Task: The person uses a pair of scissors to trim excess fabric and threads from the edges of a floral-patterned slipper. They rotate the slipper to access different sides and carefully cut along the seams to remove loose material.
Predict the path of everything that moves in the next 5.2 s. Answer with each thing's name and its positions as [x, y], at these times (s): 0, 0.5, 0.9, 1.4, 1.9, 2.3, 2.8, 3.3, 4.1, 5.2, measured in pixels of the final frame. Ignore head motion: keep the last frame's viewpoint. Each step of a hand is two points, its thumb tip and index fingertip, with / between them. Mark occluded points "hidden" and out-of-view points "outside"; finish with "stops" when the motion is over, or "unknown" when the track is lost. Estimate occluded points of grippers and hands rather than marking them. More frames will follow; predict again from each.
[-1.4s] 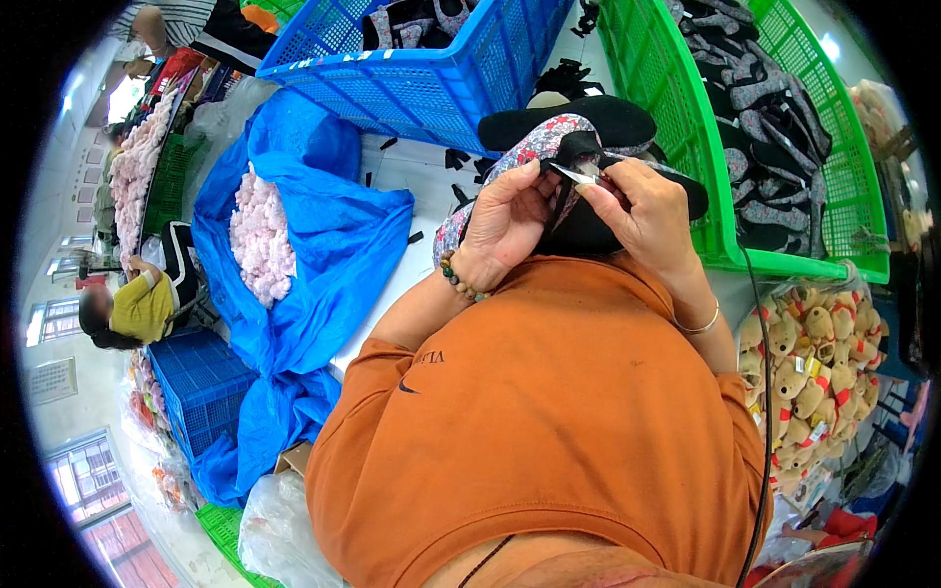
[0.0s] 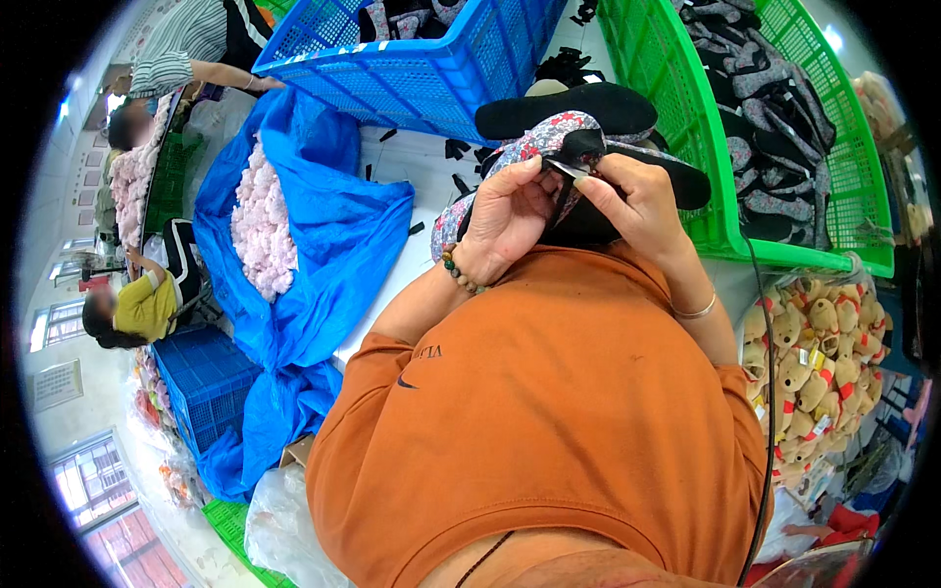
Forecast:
small metal thread scissors: [576, 173] [585, 177] [587, 177] [595, 179] [650, 127] [626, 122] [612, 139] [599, 159] [621, 129] [587, 146]
floral slipper with black sole: [518, 173] [518, 176] [519, 177] [524, 176] [525, 181] [524, 179] [527, 183] [539, 192] [541, 173] [534, 175]
left hand: [533, 158]/[545, 149] [542, 162]/[553, 157] [543, 166]/[557, 158] [551, 170]/[567, 159] [554, 168]/[571, 156] [567, 183]/[573, 169] [570, 179]/[581, 172] [536, 124]/[562, 127] [511, 113]/[527, 118] [499, 120]/[530, 117]
right hand: [577, 184]/[595, 184] [591, 186]/[612, 192] [597, 187]/[608, 190] [599, 187]/[634, 194] [645, 136]/[657, 157] [613, 136]/[628, 133] [605, 159]/[614, 142] [589, 170]/[603, 154] [608, 144]/[623, 143] [575, 156]/[593, 157]

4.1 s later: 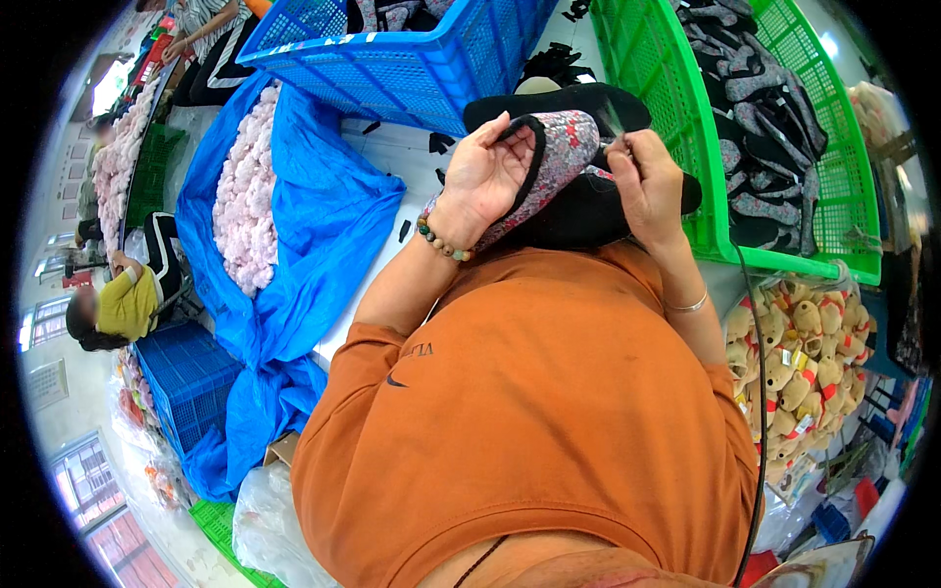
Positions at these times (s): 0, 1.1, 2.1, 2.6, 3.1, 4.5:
small metal thread scissors: [619, 135] [582, 151] [617, 145] [581, 159] [618, 151] [579, 145]
floral slipper with black sole: [532, 176] [524, 177] [512, 166] [506, 172] [507, 170] [485, 209]
left hand: [504, 112]/[520, 118] [490, 119]/[522, 117] [570, 179]/[575, 169] [582, 193]/[586, 181] [546, 153]/[574, 166] [535, 160]/[550, 156]
right hand: [604, 151]/[620, 150] [569, 161]/[588, 162] [601, 159]/[615, 165] [582, 176]/[587, 158] [620, 166]/[635, 172] [575, 173]/[573, 159]

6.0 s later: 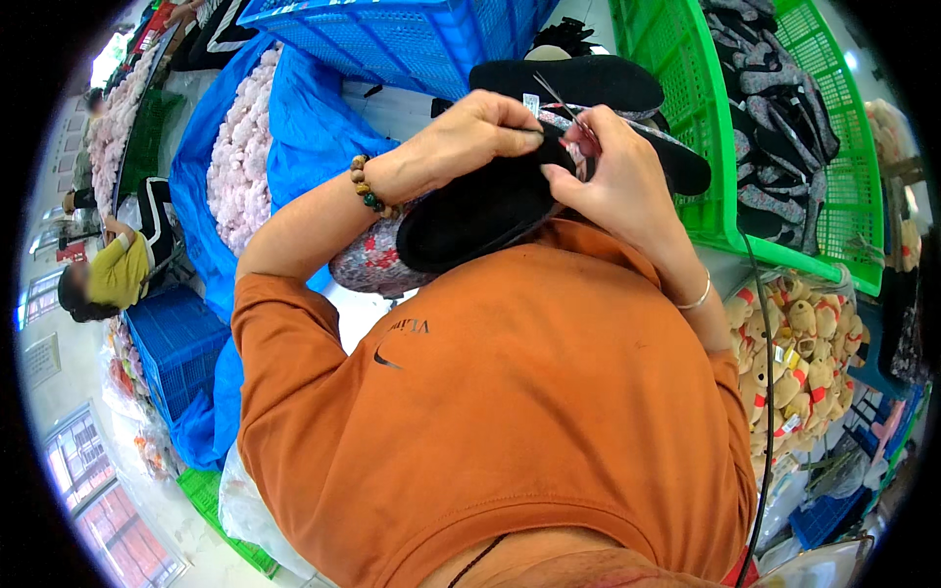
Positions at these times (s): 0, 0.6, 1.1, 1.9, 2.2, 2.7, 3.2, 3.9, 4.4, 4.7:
small metal thread scissors: [570, 116] [635, 76] [608, 108] [624, 141] [625, 142] [631, 148] [637, 151] [634, 153] [672, 127] [612, 127]
floral slipper with black sole: [463, 213] [493, 158] [484, 202] [499, 205] [497, 206] [498, 209] [498, 212] [498, 214] [500, 212] [488, 211]
left hand: [537, 144]/[547, 146] [553, 73]/[560, 83] [552, 90]/[565, 120] [577, 108]/[580, 131] [583, 116]/[589, 133] [590, 120]/[595, 137] [600, 123]/[600, 136] [598, 119]/[605, 135] [600, 120]/[606, 140] [585, 115]/[603, 134]
right hand: [555, 167]/[575, 136] [598, 99]/[597, 79] [570, 140]/[591, 135] [616, 158]/[650, 161] [619, 158]/[656, 167] [625, 164]/[669, 174] [633, 167]/[674, 179] [627, 171]/[665, 172] [651, 143]/[682, 157] [597, 151]/[607, 147]

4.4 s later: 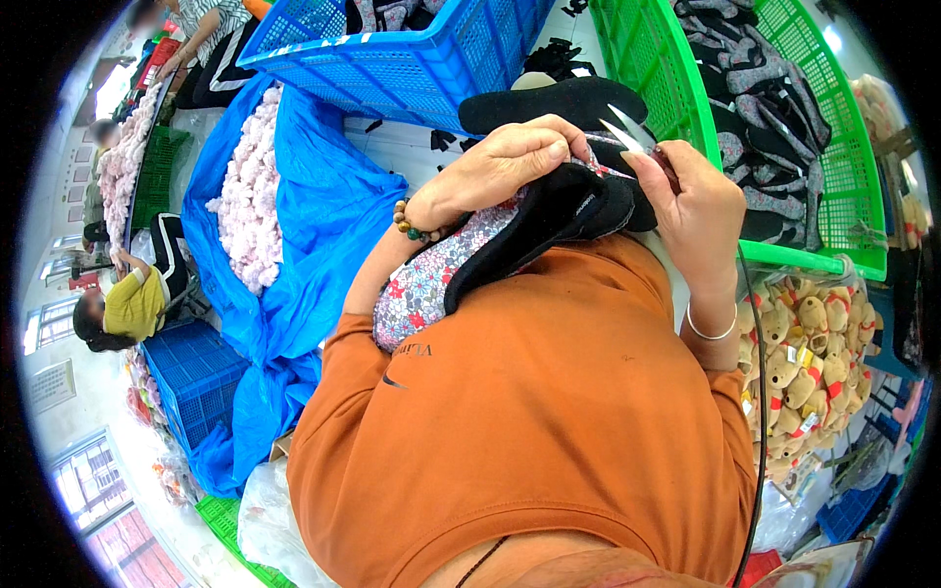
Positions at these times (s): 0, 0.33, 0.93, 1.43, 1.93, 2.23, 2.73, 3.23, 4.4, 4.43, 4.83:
small metal thread scissors: [643, 144] [589, 150] [579, 140] [589, 137] [624, 182] [613, 175] [500, 222] [528, 206] [554, 117] [557, 106] [580, 127]
floral slipper with black sole: [485, 244] [477, 243] [471, 240] [472, 232] [474, 235] [470, 226] [468, 216] [469, 204] [468, 170] [471, 171] [477, 178]
left hand: [570, 148]/[582, 164] [559, 143]/[581, 159] [512, 198]/[517, 180] [504, 150]/[513, 150] [501, 144]/[508, 148] [477, 138]/[485, 140] [483, 130]/[501, 132] [478, 134]/[493, 139] [444, 178]/[479, 144] [449, 181]/[484, 147] [452, 190]/[496, 161]
right hand: [622, 163]/[656, 173] [574, 176]/[586, 170] [573, 163]/[583, 164] [568, 156]/[571, 150] [595, 196]/[612, 200] [594, 183]/[604, 163] [507, 233]/[493, 202] [537, 202]/[505, 160] [524, 125]/[536, 128] [524, 122]/[539, 128] [545, 139]/[557, 137]

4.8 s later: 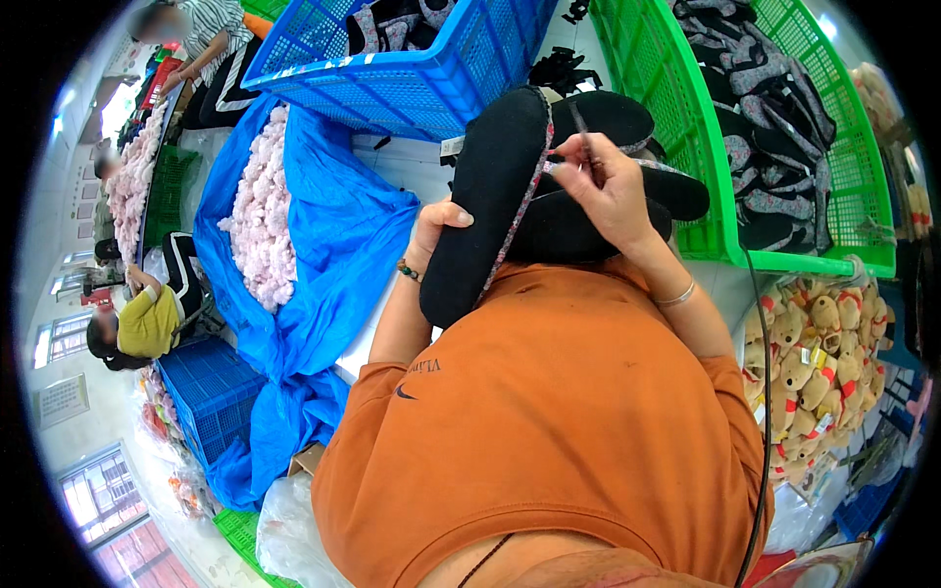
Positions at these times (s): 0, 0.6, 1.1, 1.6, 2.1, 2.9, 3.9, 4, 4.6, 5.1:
small metal thread scissors: [588, 150] [565, 161] [562, 162] [583, 154] [590, 163] [597, 146] [609, 123] [623, 122] [619, 134] [609, 145]
floral slipper with black sole: [488, 203] [481, 204] [487, 205] [484, 191] [484, 186] [493, 175] outside hidden hidden hidden
floral slipper with black sole: [556, 235] [556, 235] [556, 235] [556, 235] [556, 235] [556, 235] [556, 235] [556, 235] [545, 232] [532, 239]
left hand: [464, 217]/[506, 184] [447, 218]/[515, 200] [451, 219]/[523, 198] [479, 239]/[484, 197] [477, 231]/[474, 183] [476, 208]/[467, 166] [302, 13]/outside [340, 6]/outside [531, 253]/[522, 220] [527, 249]/[534, 207]
right hand: [553, 164]/[565, 161] [558, 169]/[580, 151] [552, 178]/[574, 160] [567, 173]/[589, 164] [575, 184]/[602, 174] [591, 163]/[609, 167] [602, 135]/[632, 154] [617, 133]/[644, 155] [612, 146]/[633, 165] [589, 149]/[601, 151]

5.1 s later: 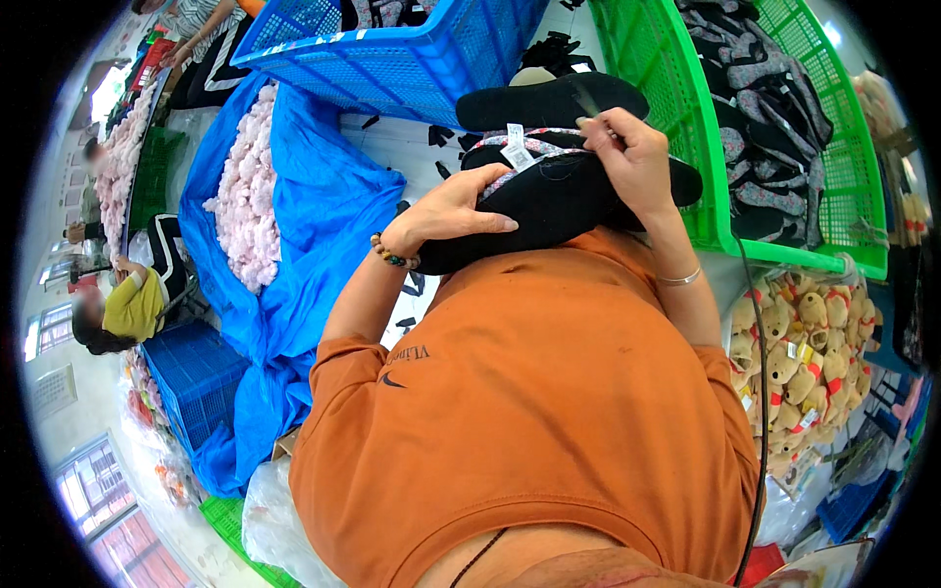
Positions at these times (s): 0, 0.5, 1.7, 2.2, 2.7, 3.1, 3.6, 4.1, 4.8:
small metal thread scissors: [603, 123] [590, 137] [591, 140] [592, 141] [590, 141] [591, 143] [590, 149] [592, 151] [568, 144]
floral slipper with black sole: [522, 209] [530, 190] [519, 191] [505, 192] [507, 193] [506, 190] [526, 188] [526, 190] [518, 190]
left hand: [515, 226]/[523, 184] [532, 192]/[534, 141] [497, 192]/[504, 170] [364, 115]/[357, 102] [434, 140]/[431, 137] [493, 159]/[495, 137] [548, 161]/[549, 155] stops
right hand: [581, 126]/[594, 130] [577, 172]/[581, 146] [578, 169]/[587, 150] [579, 170]/[587, 152] [577, 172]/[584, 151] [578, 174]/[582, 152] [579, 178]/[587, 162] [578, 173]/[593, 151] [569, 155]/[576, 143]

